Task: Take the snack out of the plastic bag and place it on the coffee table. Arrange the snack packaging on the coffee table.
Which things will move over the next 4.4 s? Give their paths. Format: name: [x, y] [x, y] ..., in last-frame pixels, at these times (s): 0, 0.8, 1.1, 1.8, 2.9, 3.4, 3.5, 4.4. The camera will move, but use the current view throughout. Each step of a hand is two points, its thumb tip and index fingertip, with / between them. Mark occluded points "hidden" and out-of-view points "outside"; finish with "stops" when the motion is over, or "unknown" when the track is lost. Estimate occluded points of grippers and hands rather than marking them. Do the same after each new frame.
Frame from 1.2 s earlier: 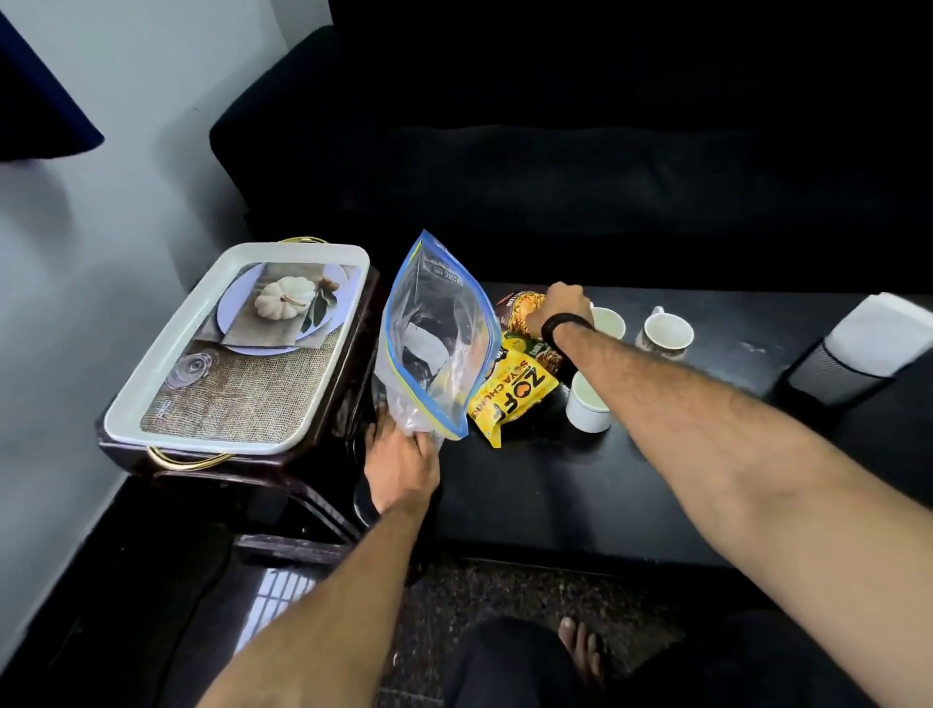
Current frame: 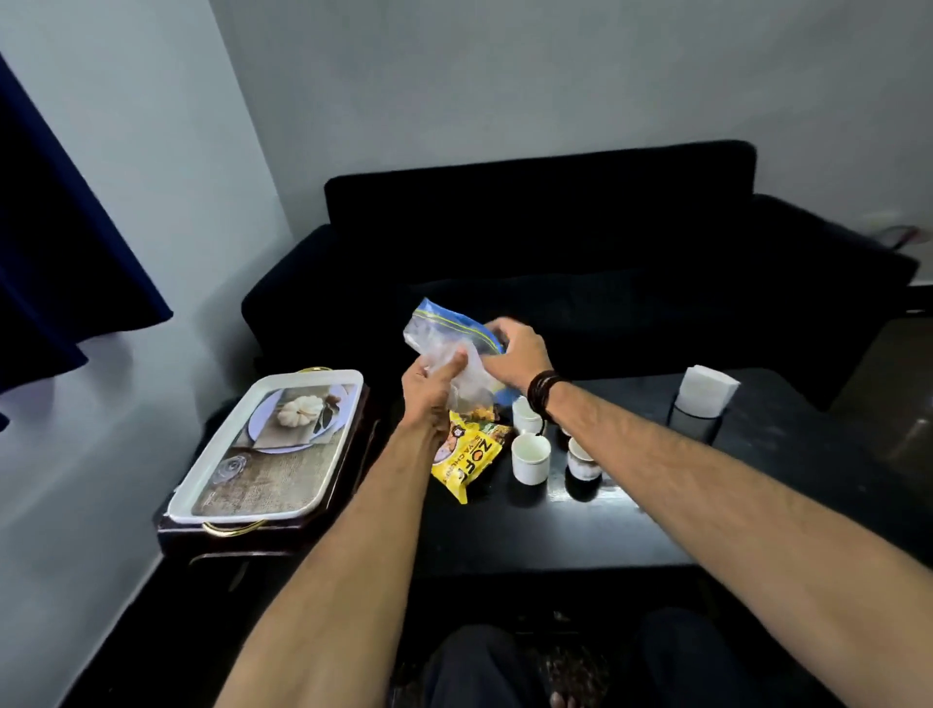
clear zip bag with blue seal: [459, 355] [692, 370] [852, 445] outside hidden hidden hidden hidden
yellow soya chunks packet: [466, 454] [466, 454] [466, 454] [466, 454] [466, 454] [466, 454] [466, 454] [439, 490]
green snack packet: [493, 431] [493, 431] [493, 431] [493, 431] [493, 431] [493, 431] [493, 431] [452, 430]
left hand: [467, 356]/[457, 361] [681, 369]/[684, 375] [833, 465]/[827, 459] outside/[849, 672] [608, 470]/[587, 438] [450, 484]/[426, 461] [446, 482]/[419, 461] [426, 488]/[415, 471]
right hand: [472, 354]/[479, 341] [714, 370]/[707, 354] [847, 433]/[889, 441] outside [662, 420]/[677, 385] [469, 464]/[472, 428] [464, 477]/[468, 436] [463, 448]/[455, 427]

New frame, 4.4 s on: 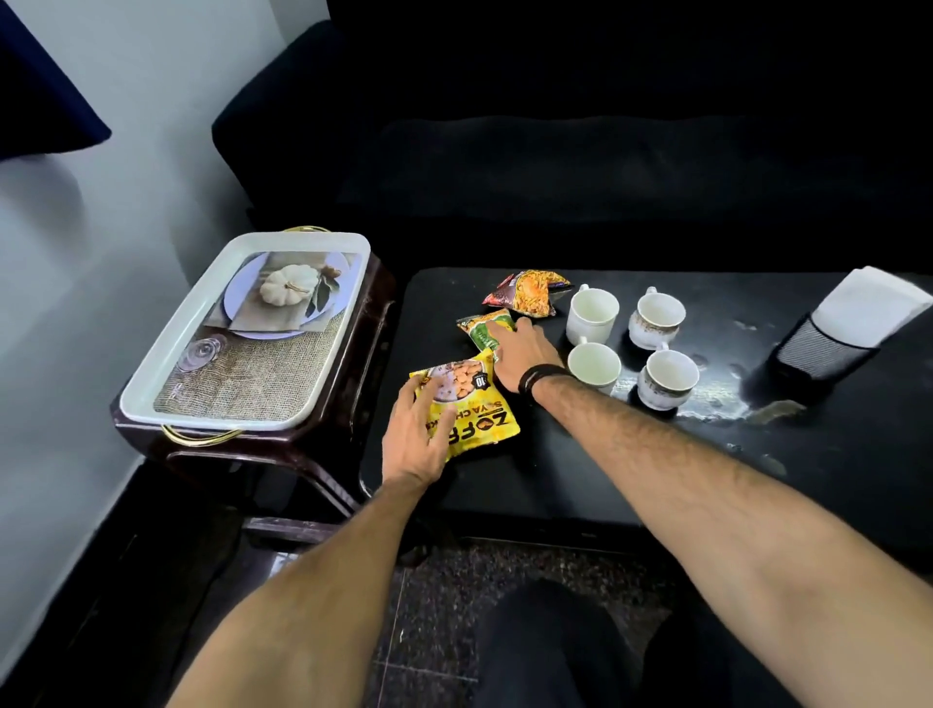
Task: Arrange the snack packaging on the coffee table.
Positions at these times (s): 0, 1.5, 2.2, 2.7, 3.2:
red mixture snack packet: [526, 292] [514, 296] [514, 318] stops
green snack packet: [488, 328] [440, 317] stops
right hand: [502, 353]/[492, 323] [494, 318]/[511, 284] [465, 321]/[467, 278] [443, 338]/[445, 300] [479, 396]/[481, 361]

